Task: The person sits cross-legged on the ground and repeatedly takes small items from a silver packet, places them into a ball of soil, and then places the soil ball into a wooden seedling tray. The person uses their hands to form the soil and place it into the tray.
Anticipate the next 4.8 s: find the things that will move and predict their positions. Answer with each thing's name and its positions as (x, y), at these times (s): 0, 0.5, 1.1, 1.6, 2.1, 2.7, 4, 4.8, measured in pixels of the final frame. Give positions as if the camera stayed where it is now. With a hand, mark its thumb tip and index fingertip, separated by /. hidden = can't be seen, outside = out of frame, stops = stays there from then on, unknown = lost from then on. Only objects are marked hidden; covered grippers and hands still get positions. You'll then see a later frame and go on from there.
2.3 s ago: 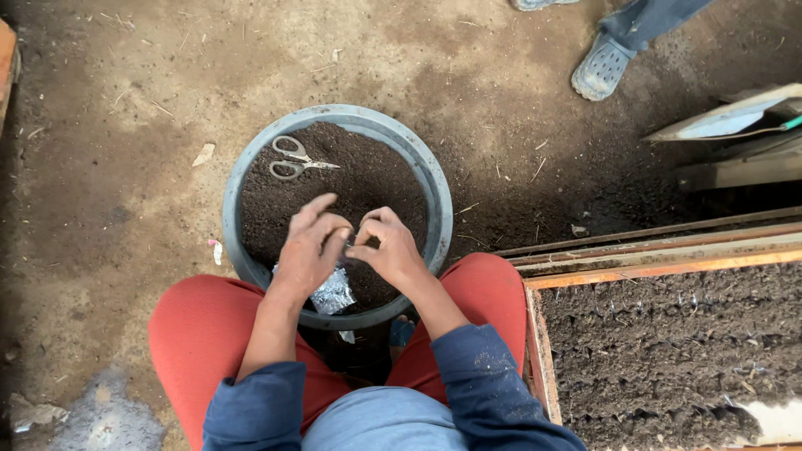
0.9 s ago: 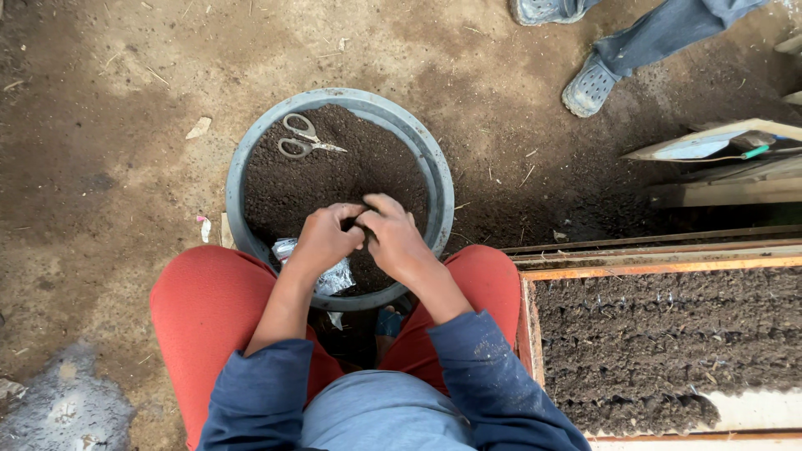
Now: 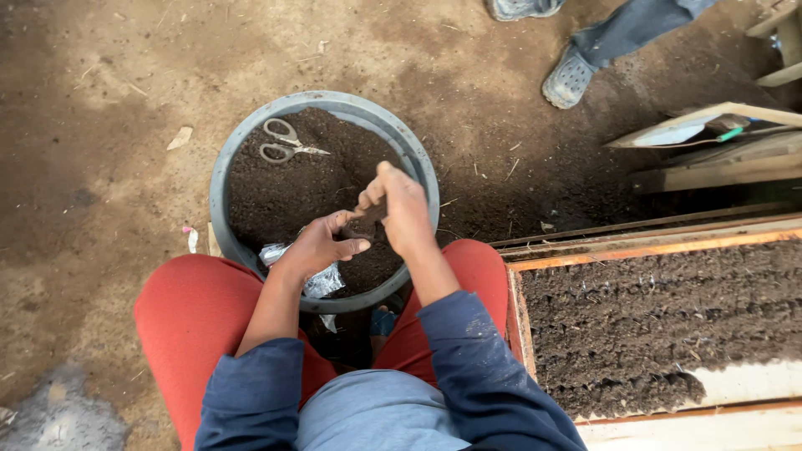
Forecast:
small clear plastic seedling bag: (360, 228) (383, 243) (737, 392) (678, 363) (697, 390) stops
small clear plastic seedling bag: hidden hidden hidden hidden hidden (337, 248) (337, 230) (336, 225)
left hand: (373, 244)/(369, 222) (364, 251)/(367, 230) (645, 418)/(671, 408) (616, 403)/(621, 388) (291, 236)/(289, 213) (325, 234)/(324, 230) (342, 238)/(337, 224) (343, 232)/(346, 215)
right hand: (380, 163)/(379, 195) (372, 248)/(376, 242) (706, 395)/(714, 382) (676, 336)/(671, 357) (353, 232)/(358, 227) (332, 232)/(334, 222) (357, 175)/(345, 179) (341, 239)/(337, 193)

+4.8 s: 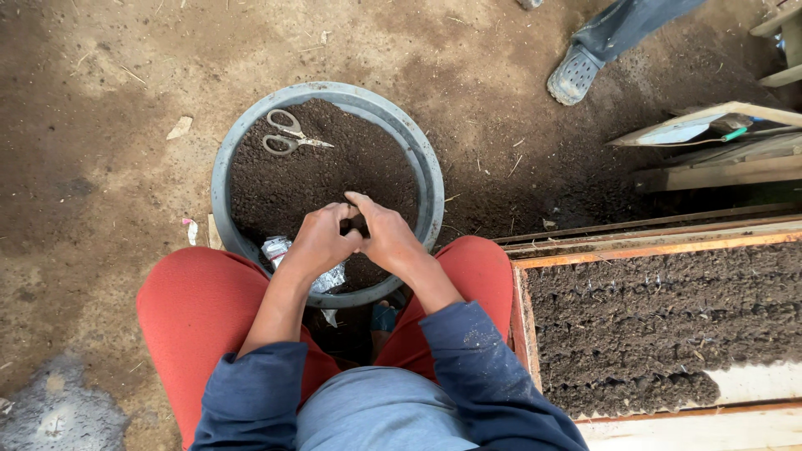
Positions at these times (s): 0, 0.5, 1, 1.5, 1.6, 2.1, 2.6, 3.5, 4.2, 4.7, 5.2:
small clear plastic seedling bag: (352, 224) (430, 236) (759, 397) (692, 368) (694, 357) (719, 391) stops
small clear plastic seedling bag: hidden hidden hidden hidden hidden hidden (331, 251) (330, 226) (353, 218) (356, 213) (349, 220)
left hand: (356, 231)/(358, 213) (400, 245)/(403, 238) (625, 395)/(647, 391) (624, 416)/(623, 401) (584, 367)/(602, 372) (319, 256)/(312, 248) (326, 231)/(328, 236) (316, 218)/(329, 217) (358, 223)/(356, 209) (346, 218)/(350, 192) (367, 236)/(363, 222)
right hand: (355, 238)/(351, 191) (423, 246)/(425, 222) (729, 399)/(753, 387) (711, 349)/(688, 370) (712, 350)/(695, 374) (403, 227)/(406, 220) (336, 236)/(335, 229) (328, 224)/(328, 207) (368, 165)/(361, 170) (379, 222)/(368, 214) (363, 226)/(360, 214)

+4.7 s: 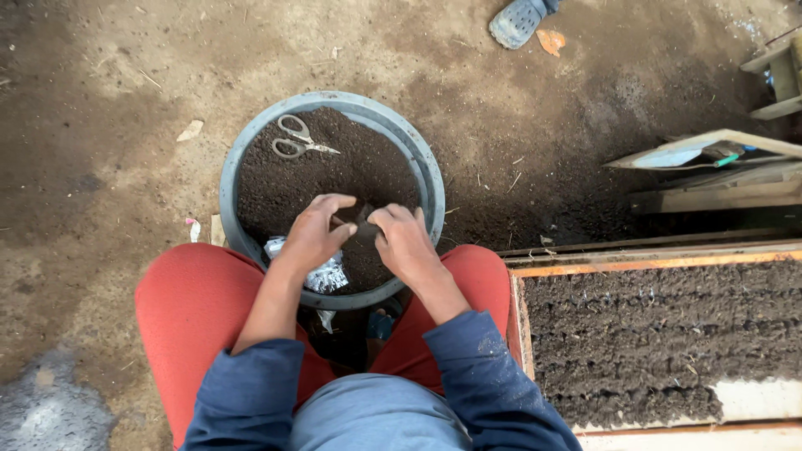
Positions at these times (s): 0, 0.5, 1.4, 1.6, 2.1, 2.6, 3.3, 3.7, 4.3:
small clear plastic seedling bag: (360, 219) (352, 227) (394, 229) (525, 249) (740, 415) (702, 391) (717, 401) stops
small clear plastic seedling bag: hidden hidden hidden hidden hidden hidden hidden (330, 240) (315, 232)
left hand: (349, 224)/(354, 199) (369, 242)/(365, 229) (367, 244)/(352, 204) (369, 223)/(363, 190) outside/(680, 442) (619, 422)/(636, 397) (302, 241)/(302, 225) (325, 224)/(326, 218) (316, 225)/(317, 233)
right hand: (381, 229)/(370, 221) (364, 234)/(362, 222) (393, 237)/(392, 222) (523, 257)/(525, 239) (741, 415)/(743, 413) (717, 379)/(705, 394) (354, 230)/(350, 231) (330, 227)/(335, 213) (310, 245)/(326, 243)

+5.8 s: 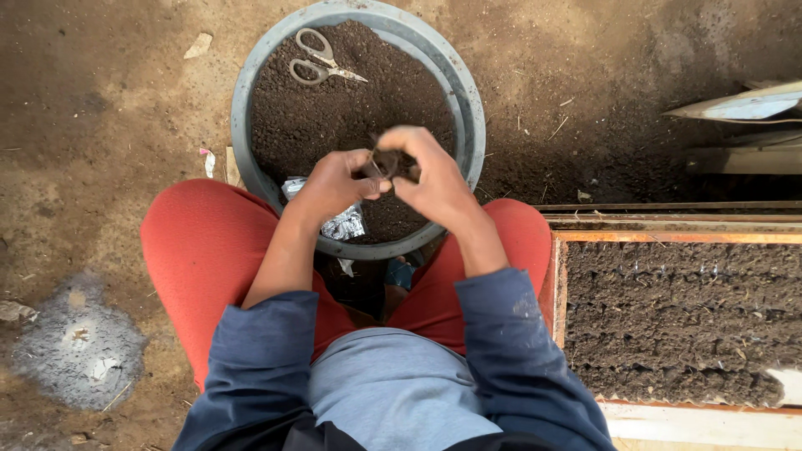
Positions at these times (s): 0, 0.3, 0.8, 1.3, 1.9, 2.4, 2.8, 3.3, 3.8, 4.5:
small clear plastic seedling bag: (382, 167) (378, 164) (389, 179) (590, 219) (771, 364) hidden hidden hidden hidden (785, 387)
small clear plastic seedling bag: hidden hidden hidden hidden hidden hidden hidden (344, 176) (356, 167) (361, 172)
left hand: (387, 187)/(385, 171) (390, 181)/(388, 161) (402, 198)/(396, 161) (410, 188)/(413, 147) (662, 400)/(698, 391) (378, 174)/(386, 163) (332, 188)/(328, 188) (334, 161)/(337, 164) (347, 153)/(354, 154) (350, 169)/(364, 162)
right hand: (383, 180)/(377, 143) (382, 181)/(381, 167) (392, 127)/(388, 156) (545, 218)/(550, 201) (756, 349)/(742, 360) (751, 278)/(756, 271) (401, 155)/(401, 150) (344, 166)/(349, 146) (349, 167)/(363, 172) (370, 134)/(374, 128)

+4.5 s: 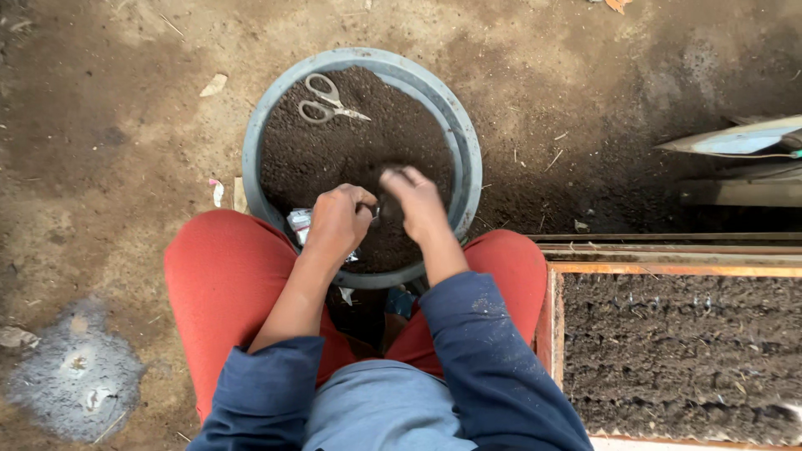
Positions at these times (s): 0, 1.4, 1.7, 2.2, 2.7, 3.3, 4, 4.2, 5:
small clear plastic seedling bag: (371, 212) (457, 222) outside outside hidden hidden hidden hidden hidden
small clear plastic seedling bag: hidden hidden hidden hidden hidden (344, 223) (352, 218) (365, 219) (383, 217)
left hand: (361, 209)/(374, 203) (426, 234)/(424, 224) (574, 291)/(581, 280) (668, 435)/(706, 440) (509, 234)/(521, 225) (325, 222)/(330, 216) (345, 201)/(347, 211) (360, 206)/(365, 200) (374, 214)/(388, 207)
right hand: (381, 177)/(384, 171) (445, 230)/(446, 207) (742, 338)/(762, 322) (799, 419)/(789, 404) (706, 325)/(712, 314) (395, 217)/(394, 205) (358, 210)/(359, 204) (362, 222)/(373, 217) (408, 165)/(407, 165)

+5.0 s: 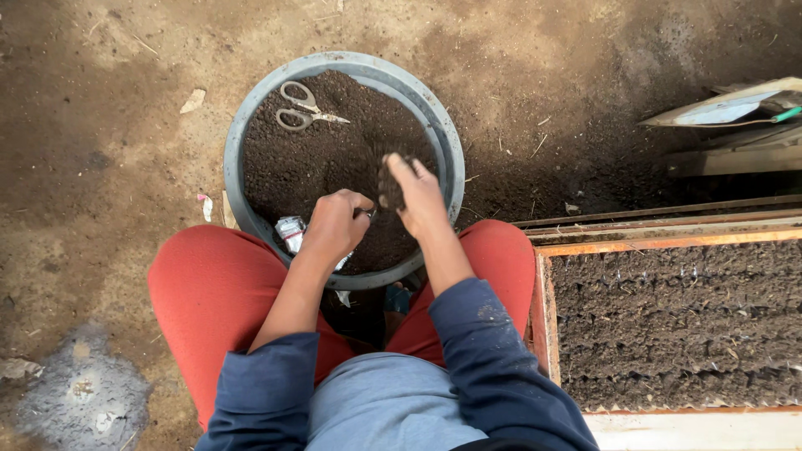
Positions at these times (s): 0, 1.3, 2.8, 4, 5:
small clear plastic seedling bag: (367, 214) (382, 206) hidden hidden hidden
left hand: (358, 211)/(371, 204) (373, 226)/(379, 208) (571, 273)/(583, 265) (329, 193)/(332, 205) (328, 194)/(339, 189)
right hand: (385, 160)/(385, 160) (382, 217)/(374, 189) unknown

